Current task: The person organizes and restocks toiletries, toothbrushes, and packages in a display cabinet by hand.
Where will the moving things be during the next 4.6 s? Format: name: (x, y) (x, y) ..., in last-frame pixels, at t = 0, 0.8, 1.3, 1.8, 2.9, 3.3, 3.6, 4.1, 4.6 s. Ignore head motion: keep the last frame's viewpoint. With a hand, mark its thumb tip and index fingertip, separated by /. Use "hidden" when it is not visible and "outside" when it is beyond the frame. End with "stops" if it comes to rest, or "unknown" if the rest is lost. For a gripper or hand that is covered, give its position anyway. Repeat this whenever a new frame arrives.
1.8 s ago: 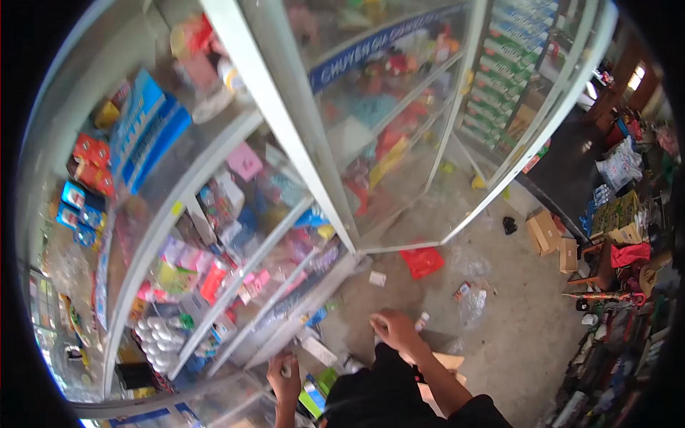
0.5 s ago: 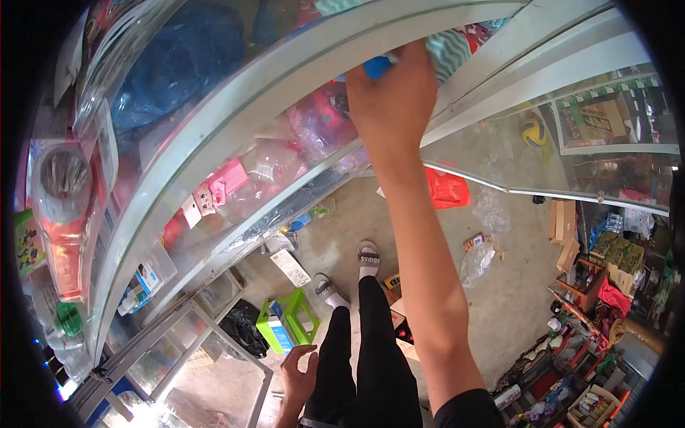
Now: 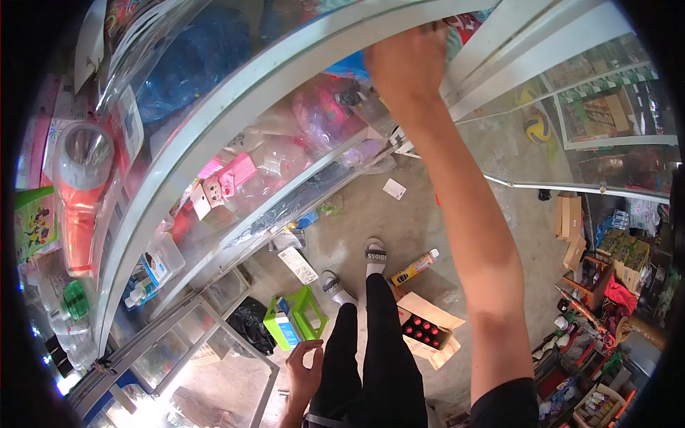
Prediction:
green and white zigzag cloth: (453, 43) (305, 348) (366, 334) (357, 325) (316, 364) (327, 418) (311, 372) (311, 339) (320, 349)
left hand: (319, 349)/(319, 344) (311, 341)/(302, 313) (328, 333)/(329, 325) (326, 333)/(315, 315) (315, 380)/(291, 351) (296, 410)/(289, 399) (284, 370)/(287, 358) (277, 339)/(286, 327) (290, 352)/(297, 340)
right hand: (368, 20)/outside (332, 359)/(331, 348) (391, 316)/(376, 314) (380, 317)/(375, 309) (355, 370)/(359, 361) (374, 392)/(367, 380) (345, 365)/(336, 348) (356, 221)/(364, 204) (322, 20)/(332, 2)

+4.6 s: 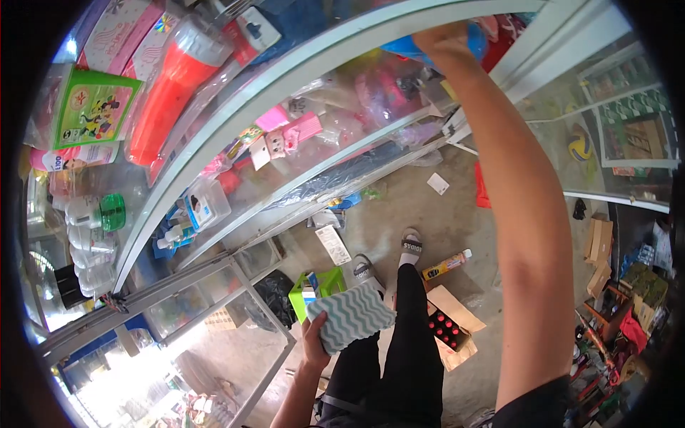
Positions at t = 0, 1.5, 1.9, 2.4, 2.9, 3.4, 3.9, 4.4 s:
green and white zigzag cloth: (351, 316) (71, 248) stops
blue and white zigzag cloth: hidden outside outside (401, 382) (344, 332) outside (349, 355) (367, 347)
left hand: (321, 313)/(329, 303) (144, 403)/(119, 363) (245, 392)/(330, 350) (258, 412)/(300, 389) (224, 426)/(227, 397) (221, 378)/(352, 391) (240, 357)/(313, 347) (246, 347)/(268, 337)

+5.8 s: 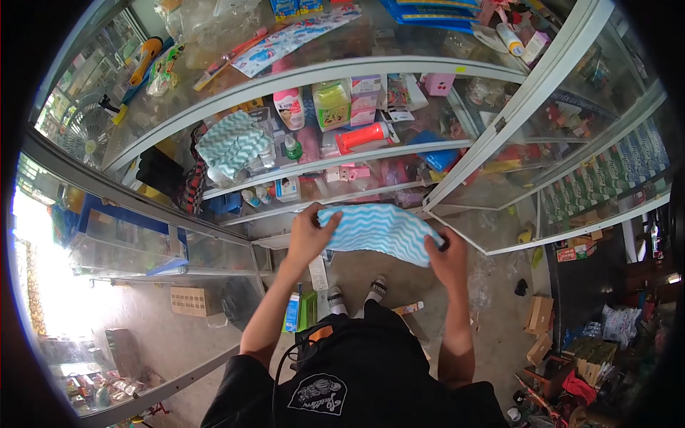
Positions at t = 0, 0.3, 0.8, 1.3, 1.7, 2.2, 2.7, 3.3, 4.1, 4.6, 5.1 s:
green and white zigzag cloth: (233, 142) (233, 142) (233, 142) (233, 142) (233, 142) (229, 144) (227, 148) (185, 169) (214, 231) (285, 225) (320, 257)
blue and white zigzag cloth: (380, 230) (367, 246) (347, 267) (365, 262) (376, 266) (381, 268) (380, 265) (363, 250) (221, 146) stops
left hand: (340, 216)/(328, 217) (377, 253)/(365, 229) (330, 261)/(330, 246) (260, 229)/(256, 218) (210, 155)/(202, 171) (198, 142)/(189, 144) (210, 167)/(205, 149) (150, 153)/(161, 158) (160, 199)/(184, 196) (214, 213)/(239, 197) (309, 241)/(308, 229)
right hand: (425, 238)/(433, 239) (371, 256)/(368, 246) (367, 279)/(363, 241) (369, 258)/(373, 247) (379, 268)/(390, 252) (387, 267)/(392, 258) (384, 266)/(391, 253) (369, 249)/(372, 238) (257, 219)/(239, 212) (312, 216)/(304, 202) (326, 252)/(318, 239)

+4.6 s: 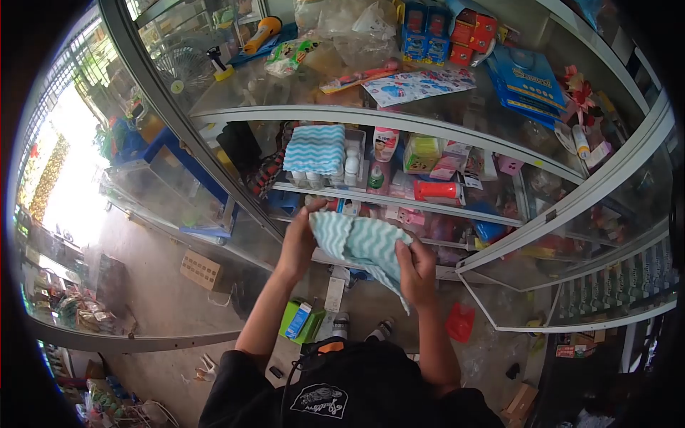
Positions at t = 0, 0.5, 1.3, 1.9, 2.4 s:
green and white zigzag cloth: (362, 244) (374, 281) (398, 281) (397, 287) (378, 288)
left hand: (302, 208)/(326, 203) (369, 265)/(368, 254) (344, 258)/(350, 265) (391, 286)/(392, 279) (362, 274)/(370, 273)
right hand: (395, 246)/(390, 231) (393, 279)/(389, 266) (465, 281)/(461, 277) (381, 306)/(391, 292) (408, 293)/(416, 279)

